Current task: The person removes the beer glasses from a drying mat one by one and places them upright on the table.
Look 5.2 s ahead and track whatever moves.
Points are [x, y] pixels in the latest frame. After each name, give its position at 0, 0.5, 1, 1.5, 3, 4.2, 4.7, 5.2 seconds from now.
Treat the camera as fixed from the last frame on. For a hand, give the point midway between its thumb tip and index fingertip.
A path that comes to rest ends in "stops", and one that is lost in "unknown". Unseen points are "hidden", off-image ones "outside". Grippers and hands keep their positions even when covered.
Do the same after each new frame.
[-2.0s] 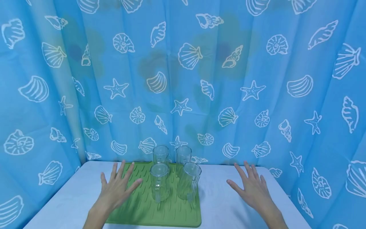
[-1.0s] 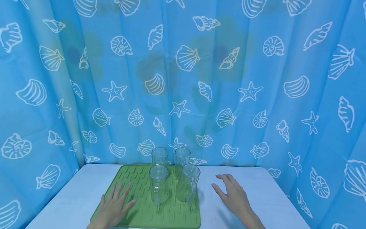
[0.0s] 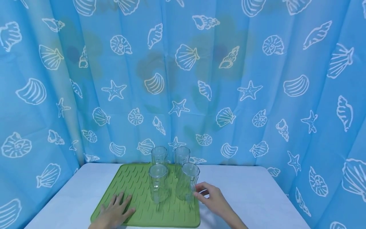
clear glass beer mug: [188, 182] [184, 182] [183, 182] [183, 183] [191, 165] [192, 161] [193, 155] [194, 155]
right hand: [195, 187] [190, 186] [189, 187] [188, 188] [194, 171] [199, 165] [202, 161] [202, 161]

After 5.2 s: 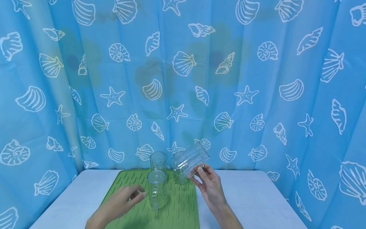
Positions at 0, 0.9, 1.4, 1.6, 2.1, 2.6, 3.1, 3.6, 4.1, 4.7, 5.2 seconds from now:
clear glass beer mug: [192, 159] [193, 158] [192, 159] [192, 159] [189, 160] [186, 161] [186, 169] [185, 171] [185, 171] [188, 170] [193, 167]
left hand: [151, 191] [178, 157] [179, 157] [179, 157] [177, 156] [174, 153] [180, 156] [182, 158] [182, 158] [180, 158] [167, 164]
right hand: [200, 165] [203, 163] [203, 163] [203, 163] [201, 164] [206, 162] [192, 174] [190, 180] [191, 181] [195, 176] [199, 171]

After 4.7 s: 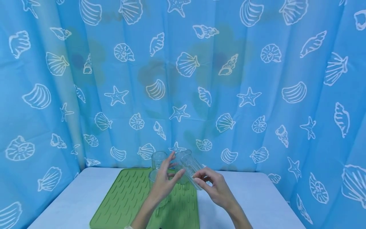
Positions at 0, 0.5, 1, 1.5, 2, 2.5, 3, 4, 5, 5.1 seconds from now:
clear glass beer mug: [190, 169] [195, 167] [200, 165] [204, 164] [206, 165] [206, 168] [208, 174] [206, 169] stops
left hand: [182, 158] [169, 163] [148, 171] [141, 187] [140, 201] stops
right hand: [197, 176] [201, 171] [206, 169] [208, 168] [210, 169] [211, 171] [211, 172] [208, 172] [210, 171] [212, 170]

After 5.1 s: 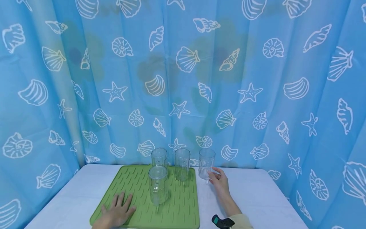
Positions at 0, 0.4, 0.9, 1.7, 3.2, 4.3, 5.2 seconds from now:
clear glass beer mug: [159, 186] [159, 186] [159, 186] [159, 186] [159, 185] [170, 177] [184, 169]
right hand: [212, 167] [213, 166] [200, 170] [173, 184] [158, 191] [171, 182] [186, 174]

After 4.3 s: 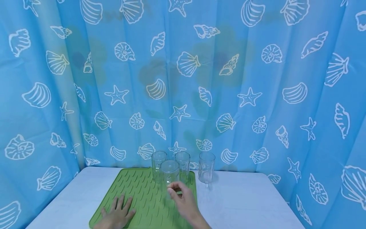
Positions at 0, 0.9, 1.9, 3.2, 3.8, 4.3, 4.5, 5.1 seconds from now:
clear glass beer mug: [170, 180] [184, 172] [188, 168] [191, 162] [190, 163] [188, 162] [186, 162] [185, 169]
right hand: [171, 185] [186, 177] [194, 171] [203, 164] [202, 165] [200, 166] [201, 167] [193, 171]

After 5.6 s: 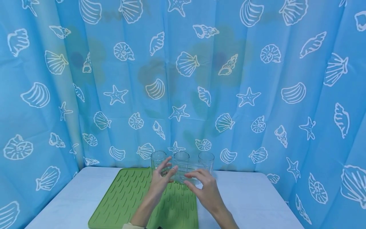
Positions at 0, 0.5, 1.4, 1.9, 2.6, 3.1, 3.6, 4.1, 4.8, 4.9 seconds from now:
clear glass beer mug: [185, 172] [186, 173] [186, 174] [186, 173] [191, 167] [196, 164] [207, 161] [216, 160] [222, 161] [223, 162]
left hand: [177, 159] [179, 160] [181, 162] [179, 162] [174, 166] [155, 179] [142, 193] [140, 202] [140, 202] unknown
right hand: [187, 176] [186, 180] [186, 183] [188, 181] [195, 174] [202, 171] [213, 166] [221, 164] [228, 164] [228, 164]

